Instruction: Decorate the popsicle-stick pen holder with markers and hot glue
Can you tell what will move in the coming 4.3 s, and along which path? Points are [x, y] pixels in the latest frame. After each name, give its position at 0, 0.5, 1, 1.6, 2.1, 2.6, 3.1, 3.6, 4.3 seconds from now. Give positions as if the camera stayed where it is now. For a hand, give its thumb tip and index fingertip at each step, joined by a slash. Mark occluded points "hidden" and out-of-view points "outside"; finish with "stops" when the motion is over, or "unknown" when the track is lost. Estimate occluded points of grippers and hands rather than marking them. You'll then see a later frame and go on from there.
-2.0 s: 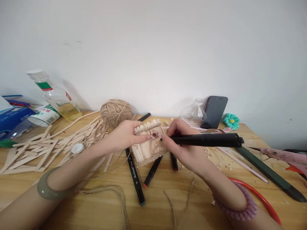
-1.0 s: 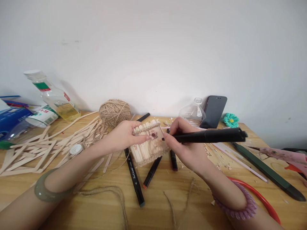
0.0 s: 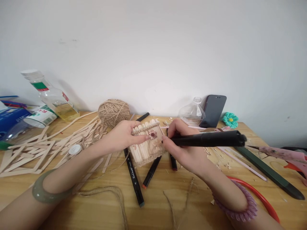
black marker: [205, 139] [204, 139] [203, 139] [197, 139] [199, 139] [200, 139] [200, 138] [197, 139] [196, 139]
right hand: [165, 136]/[173, 142] [166, 136]/[174, 142] [165, 139]/[175, 145] [162, 142]/[172, 148] [163, 142]/[172, 147] [163, 142]/[172, 147] [162, 141]/[172, 145] [159, 142]/[170, 147] [160, 142]/[171, 148]

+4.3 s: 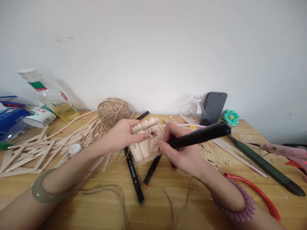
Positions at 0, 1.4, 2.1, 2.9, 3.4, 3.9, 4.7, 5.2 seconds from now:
popsicle-stick pen holder: [145, 141] [149, 119] [148, 119] [149, 122] [148, 123] [148, 127] [142, 124] [142, 122]
black marker: [197, 137] [182, 147] [161, 147] [257, 140] [181, 155] [173, 154] [238, 107] [239, 110]
left hand: [152, 135]/[149, 134] [152, 127]/[147, 115] [151, 132]/[145, 119] [143, 130]/[142, 119] [144, 131]/[144, 117] [144, 138]/[146, 119] [132, 131]/[142, 119] [133, 118]/[132, 117]
right hand: [160, 140]/[171, 146] [173, 123]/[167, 120] [179, 123]/[169, 122] [200, 103]/[202, 111] [177, 124]/[169, 122] [175, 128]/[170, 128] [189, 106]/[197, 110] [208, 95]/[198, 111]

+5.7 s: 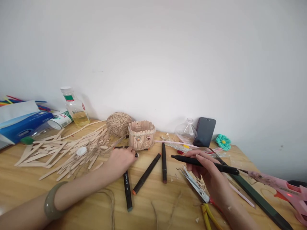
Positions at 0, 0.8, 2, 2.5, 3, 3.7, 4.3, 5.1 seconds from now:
black marker: [205, 164] [197, 176] [173, 206] [163, 189] [156, 177] [109, 146] [103, 146] [103, 146]
black marker cap: [135, 155] [151, 166] [151, 207] hidden hidden hidden hidden hidden
black marker with orange ends: [147, 174] [147, 174] [147, 174] [147, 174] [147, 174] [146, 173] [144, 196] [177, 196]
left hand: [135, 157]/[131, 157] [151, 170]/[154, 161] [160, 216]/[157, 213] unknown
right hand: [196, 154]/[187, 157] [193, 169]/[185, 173] unknown

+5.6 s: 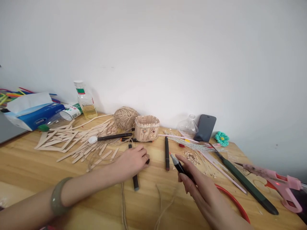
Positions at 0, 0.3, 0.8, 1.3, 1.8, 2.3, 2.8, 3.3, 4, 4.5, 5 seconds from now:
popsicle-stick pen holder: [147, 128] [147, 128] [154, 125] [152, 140] [150, 147] [147, 153] [144, 152] stops
black marker with orange ends: [184, 171] [211, 184] [236, 133] [197, 123] [194, 133] [198, 142] [195, 142] [194, 142] [197, 143] stops
left hand: [147, 167]/[146, 161] [148, 139]/[149, 136] [155, 130]/[153, 121] [154, 143]/[154, 131] [143, 139]/[146, 134] [141, 145]/[142, 138] [141, 142]/[139, 136] [142, 143]/[141, 134] [141, 143]/[140, 136] [141, 143]/[141, 133] [141, 143]/[141, 133]
right hand: [184, 174]/[176, 157] [204, 160]/[195, 153] [208, 126]/[201, 123] [166, 118]/[167, 123] [161, 124]/[166, 130] [158, 129]/[162, 137] [155, 130]/[160, 138] stops

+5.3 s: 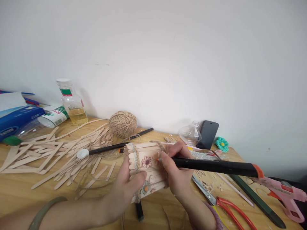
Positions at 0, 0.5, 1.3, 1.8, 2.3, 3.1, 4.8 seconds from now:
popsicle-stick pen holder: [146, 170] [146, 170] [146, 169] [146, 170] [146, 170] [146, 170] [166, 147]
black marker with orange ends: [212, 166] [213, 166] [218, 169] [217, 169] [216, 169] [216, 169] [246, 181]
left hand: [148, 167]/[145, 149] [147, 166]/[144, 151] [147, 167]/[144, 150] [147, 168]/[144, 150] [148, 168]/[145, 150] [148, 167]/[145, 149] [164, 154]/[169, 150]
right hand: [162, 151]/[170, 162] [163, 152]/[172, 163] [166, 149]/[175, 162] [165, 150]/[173, 162] [164, 152]/[172, 165] [164, 152]/[172, 165] [212, 157]/[211, 154]

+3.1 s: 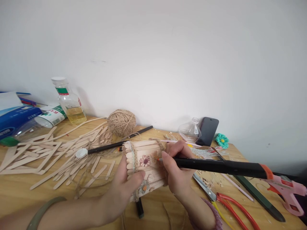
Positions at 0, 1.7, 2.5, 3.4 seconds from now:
popsicle-stick pen holder: [145, 168] [165, 144] [161, 142] [154, 143]
black marker with orange ends: [216, 166] [247, 177] [176, 149] [174, 150]
black marker cap with orange end: hidden [152, 170] [152, 170] [135, 163]
left hand: [147, 165]/[144, 147] [164, 152]/[168, 148] [136, 134]/[142, 134] [138, 166]/[136, 161]
right hand: [163, 150]/[172, 163] [212, 154]/[211, 151] [171, 147]/[167, 140] [166, 150]/[163, 147]

